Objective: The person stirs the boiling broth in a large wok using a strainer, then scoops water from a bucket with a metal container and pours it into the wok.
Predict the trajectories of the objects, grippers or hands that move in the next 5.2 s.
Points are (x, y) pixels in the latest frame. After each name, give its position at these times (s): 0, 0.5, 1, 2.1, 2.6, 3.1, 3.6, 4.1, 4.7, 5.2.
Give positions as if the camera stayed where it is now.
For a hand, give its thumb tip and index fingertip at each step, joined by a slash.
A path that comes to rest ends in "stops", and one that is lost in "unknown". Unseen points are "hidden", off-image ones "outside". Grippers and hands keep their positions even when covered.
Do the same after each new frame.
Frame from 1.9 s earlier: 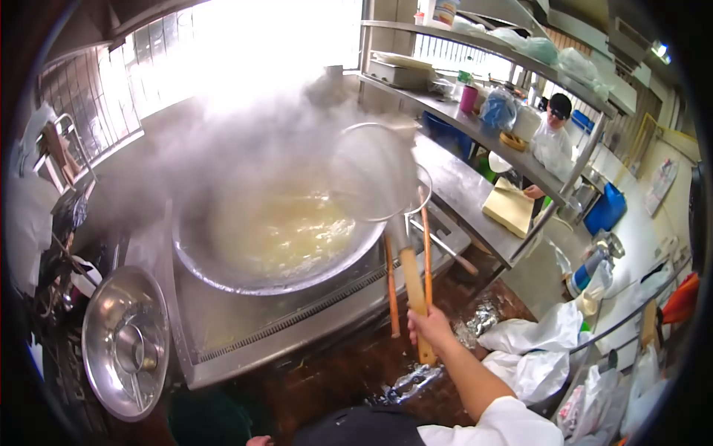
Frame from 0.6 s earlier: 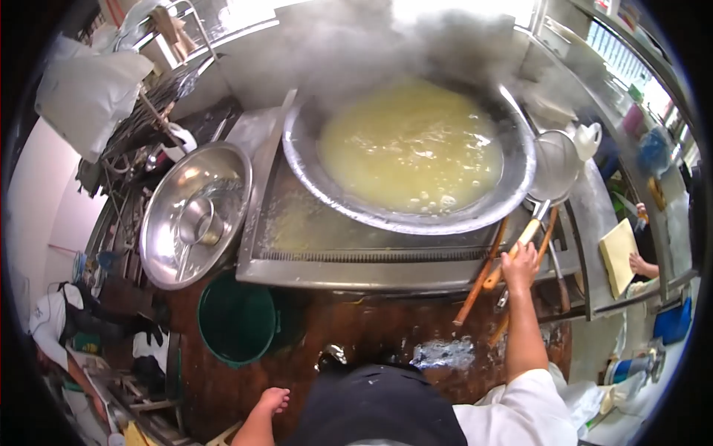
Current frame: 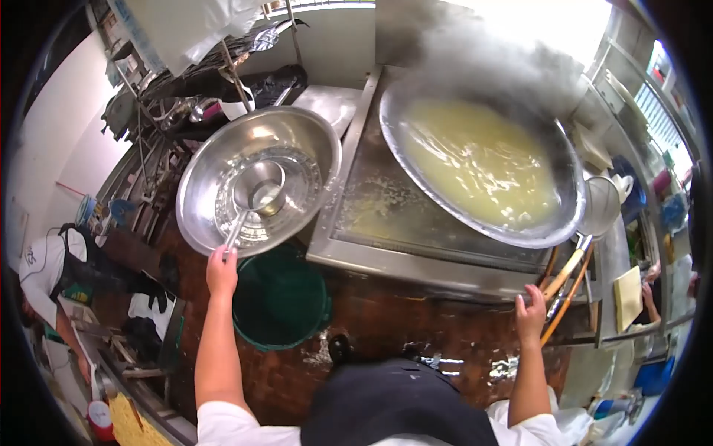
steel water scoop with handle: (261, 188) (268, 181) (299, 104) (308, 159) (280, 155) (261, 327) (257, 303) (295, 315) (435, 264) (398, 188)
left hand: (233, 249)/(227, 246) (258, 218)/(257, 216) (272, 148)/(270, 144) (267, 211)/(266, 196) (280, 238)/(275, 231) (276, 379)/(270, 375) (262, 339)/(257, 334) (293, 369)/(288, 361) (346, 295)/(328, 266) (366, 167)/(371, 168)
right hand: (521, 297)/(528, 287) (463, 387)/(470, 384) (446, 391)/(453, 390) (443, 389)/(450, 386) (461, 385)/(465, 383) (463, 352)/(465, 351) (436, 371)/(442, 370) (376, 375)/(380, 372) (418, 340)/(420, 328) (391, 220)/(396, 222)

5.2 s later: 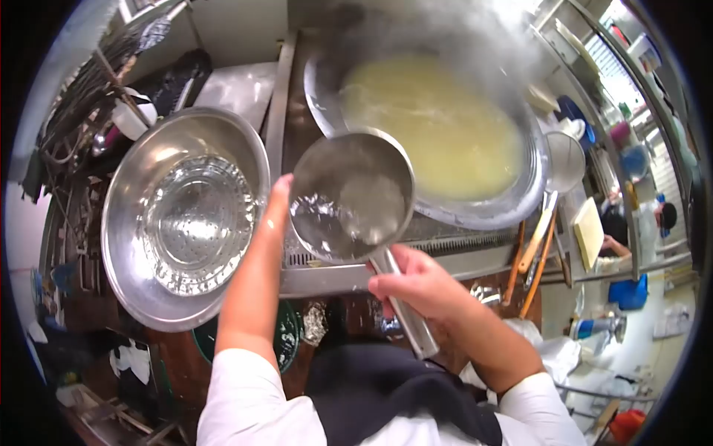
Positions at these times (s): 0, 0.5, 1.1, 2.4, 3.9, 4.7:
steel water scoop with handle: (352, 197) (391, 141) (387, 199) (342, 195) (222, 337) (192, 380)
left hand: (305, 177)/(310, 172) (331, 174)/(331, 164) (317, 241)/(305, 219) (355, 275)/(364, 265) (280, 398)/(275, 383) (256, 431)/(249, 418)
right hand: (373, 281)/(374, 271) (406, 214)/(409, 206) (410, 277)/(411, 260) (357, 273)/(353, 250) (303, 254)/(310, 247) (319, 240)/(325, 248)

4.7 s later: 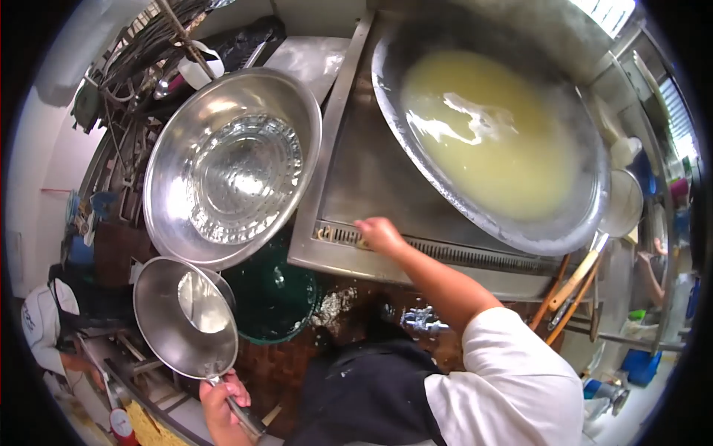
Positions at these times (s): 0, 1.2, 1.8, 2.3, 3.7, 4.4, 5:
steel water scoop with handle: (187, 318) (150, 336) (122, 286) (163, 287) (201, 337) (268, 240) (243, 246)
left hand: (230, 384)/(229, 370) (165, 372)/(166, 365) (143, 337)/(145, 327) (187, 348)/(190, 336) (216, 376)/(218, 371) (263, 309)/(262, 293) (292, 295)/(289, 282)
right hand: (357, 219)/(362, 229) (87, 174)/(95, 169) (358, 221)/(367, 223) (315, 235)/(323, 235) (99, 250)/(100, 223) (352, 219)/(354, 217) (322, 316)/(319, 302)

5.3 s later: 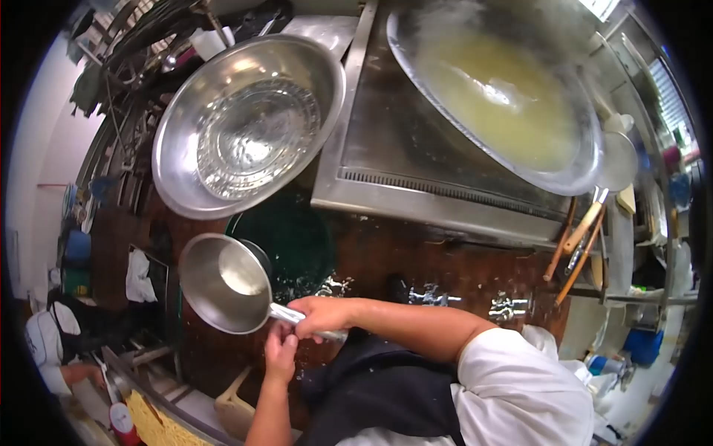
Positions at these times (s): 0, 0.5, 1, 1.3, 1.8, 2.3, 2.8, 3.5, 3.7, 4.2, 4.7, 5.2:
steel water scoop with handle: (227, 283) (298, 252) (291, 274) (419, 267) (668, 221) (658, 223) (648, 221) (631, 195) (515, 258) (290, 255) (290, 267) (292, 255)
left hand: (290, 332)/(289, 318) (311, 395)/(304, 391) (301, 360)/(294, 355) (303, 311)/(296, 303) (393, 325)/(383, 318) (473, 289)/(465, 283) (553, 279)/(543, 252) (431, 327)/(414, 312) (365, 347)/(351, 339) (297, 382)/(298, 383) (291, 387)/(294, 384) (287, 349)/(290, 346)
right hand: (301, 332)/(291, 324) (326, 277)/(326, 271) (337, 323)/(333, 315) (457, 363)/(446, 346) (656, 274)/(652, 267) (646, 244)/(646, 247) (636, 257)/(636, 255) (623, 268)/(623, 253) (543, 320)/(534, 309) (329, 286)/(330, 281) (314, 294)/(320, 292) (358, 320)/(355, 307)

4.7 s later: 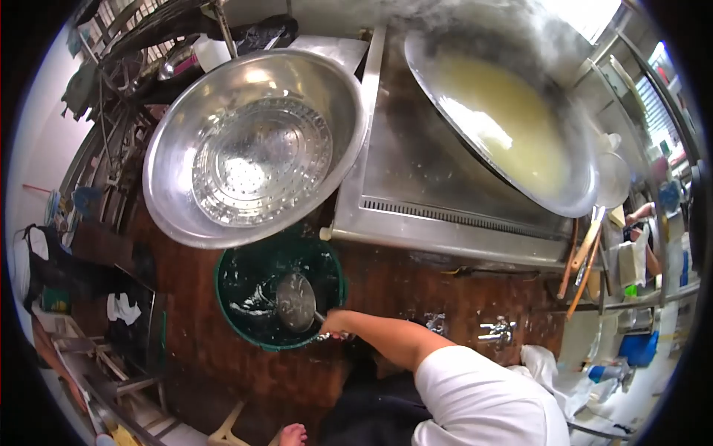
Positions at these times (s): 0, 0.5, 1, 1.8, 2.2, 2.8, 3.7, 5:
steel water scoop with handle: (295, 302) (329, 294) (526, 116) (509, 119) (303, 310) (290, 299) (362, 243) (482, 62)
left hand: (299, 428)/(302, 424) (296, 390)/(298, 386) (313, 395)/(313, 393) (312, 395)/(313, 394) (308, 414)/(309, 414) (322, 437)/(323, 437) (316, 359)/(316, 360) (423, 118)/(430, 108)
right hand: (323, 331)/(329, 328) (407, 359)/(399, 346) (542, 192)/(526, 184) (542, 213)/(519, 218) (354, 340)/(352, 332) (322, 308)/(328, 307) (471, 319)/(469, 304) (521, 112)/(522, 121)

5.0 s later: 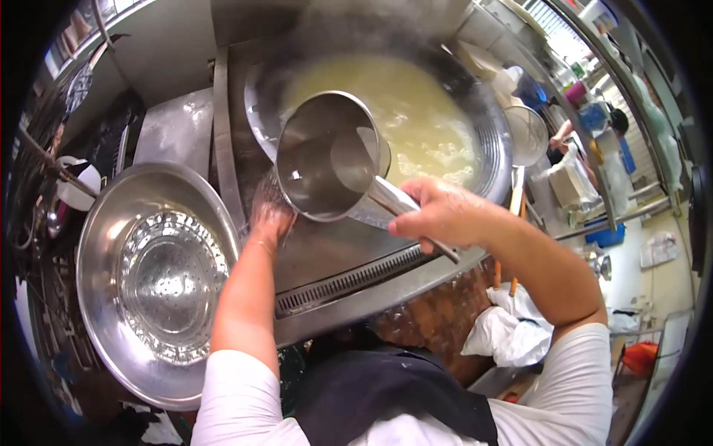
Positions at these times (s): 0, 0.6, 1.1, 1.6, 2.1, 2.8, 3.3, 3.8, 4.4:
steel water scoop with handle: (331, 155) (371, 223) (414, 207) (405, 234) (290, 408) (261, 365) (277, 390) (360, 343) (363, 137)
left hand: (294, 193)/(296, 175) (305, 276)/(289, 258) (301, 299)/(308, 304) (382, 349)/(380, 331) (338, 433)/(333, 425) (285, 385)/(281, 385) (316, 411)/(310, 409) (381, 388)/(372, 382) (360, 201)/(345, 193)
right hand: (396, 228)/(401, 221) (439, 300)/(430, 272) (445, 259)/(431, 255) (428, 319)/(414, 309) (366, 426)/(363, 410) (439, 365)/(445, 365) (424, 356)/(427, 354) (476, 324)/(476, 327) (477, 359)/(474, 363)

